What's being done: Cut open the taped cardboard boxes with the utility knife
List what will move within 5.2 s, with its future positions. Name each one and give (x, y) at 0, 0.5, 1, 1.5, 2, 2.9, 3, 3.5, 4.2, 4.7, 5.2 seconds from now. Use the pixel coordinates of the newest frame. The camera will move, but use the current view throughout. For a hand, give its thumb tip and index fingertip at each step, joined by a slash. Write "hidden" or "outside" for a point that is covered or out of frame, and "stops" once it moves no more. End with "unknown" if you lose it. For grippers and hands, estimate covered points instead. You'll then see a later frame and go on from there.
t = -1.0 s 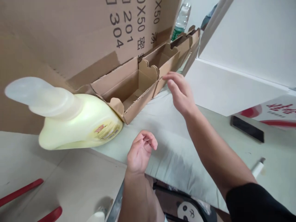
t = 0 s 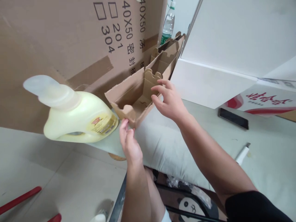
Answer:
small brown cardboard box with taped flaps: (163, 64) (162, 63) (156, 65) (175, 55) (266, 90) (234, 113) (236, 113) (229, 111) (207, 104) stops
small brown cardboard box with notched tabs: (134, 97) (146, 102) (138, 108) (104, 160) (188, 121) (180, 99) (192, 103) stops
left hand: (129, 129)/(127, 123) (133, 130)/(134, 140) (115, 137)/(116, 147) unknown
right hand: (153, 95)/(150, 92) (160, 86)/(156, 74) (157, 96)/(153, 93) (160, 77)/(163, 98) (260, 100)/(240, 118) (208, 111)/(210, 99) (218, 114)/(223, 96) (221, 116)/(222, 112) (224, 122)/(222, 110) (259, 144)/(259, 138) (251, 152)/(240, 147)

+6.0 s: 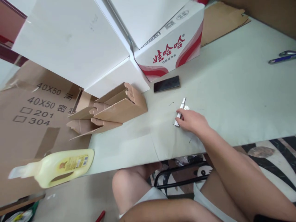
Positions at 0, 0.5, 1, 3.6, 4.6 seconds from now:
small brown cardboard box with taped flaps: (121, 105) (121, 105) (121, 105) (147, 130) (150, 130)
white utility knife: (180, 112) (180, 113) (178, 113) (162, 106) (159, 105)
right hand: (177, 117)/(177, 113) (177, 117)/(177, 114) (175, 118)/(174, 116) (158, 117)/(168, 107) (159, 118)/(162, 108)

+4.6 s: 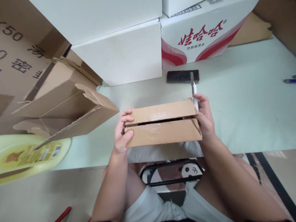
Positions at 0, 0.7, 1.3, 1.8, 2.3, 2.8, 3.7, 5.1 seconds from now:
small brown cardboard box with taped flaps: (162, 123) (155, 113) (158, 104) (170, 102) (172, 104) (167, 111) (161, 113) (162, 114)
white utility knife: (194, 94) (196, 101) (202, 96) (210, 92) (201, 96) (186, 104) (191, 125) (193, 131)
left hand: (132, 134)/(132, 121) (121, 121)/(122, 122) (128, 124)/(130, 122) unknown
right hand: (191, 110)/(193, 98) (192, 127)/(192, 101) (186, 111)/(196, 99) (198, 113)/(207, 96) (192, 118)/(197, 98) (183, 126)/(180, 107) (176, 121)/(174, 110) (180, 123)/(174, 123)

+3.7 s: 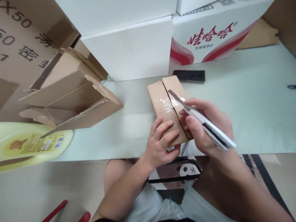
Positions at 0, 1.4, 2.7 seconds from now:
white utility knife: (203, 120) (203, 127) (247, 122)
left hand: (177, 144)/(179, 133) (176, 146)/(179, 132) (167, 141)/(161, 126)
right hand: (187, 116)/(185, 105) (189, 119)/(182, 119) (227, 113)/(226, 107)

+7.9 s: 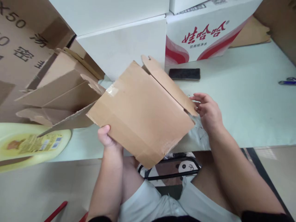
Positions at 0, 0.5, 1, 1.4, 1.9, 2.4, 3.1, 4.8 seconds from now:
small brown cardboard box with taped flaps: (143, 111) (158, 117) (152, 99) (153, 106) (151, 125) (159, 110) (169, 89) (250, 40)
left hand: (108, 125)/(108, 112) (118, 116)/(124, 112) (125, 113)/(131, 109) (126, 115)/(130, 110) unknown
right hand: (195, 105)/(193, 96) (196, 100)/(189, 95) (173, 127)/(174, 110) (170, 130)/(171, 130) (188, 105)/(194, 95) (190, 102)/(201, 92) (203, 115)/(203, 114) (150, 130)/(157, 123)

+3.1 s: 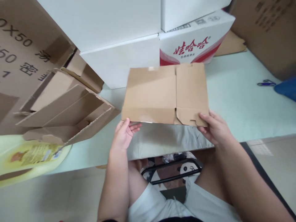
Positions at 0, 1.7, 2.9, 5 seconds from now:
small brown cardboard box with taped flaps: (166, 94) (229, 51) stops
small brown cardboard box with notched tabs: (69, 117) (69, 117) (154, 114) (144, 110)
left hand: (130, 116)/(131, 119) (60, 151)/(60, 144) (133, 123)/(129, 112) (115, 116)/(133, 117)
right hand: (197, 115)/(198, 114) (152, 132)/(158, 126) (176, 116)/(182, 97) (184, 129)/(175, 108)

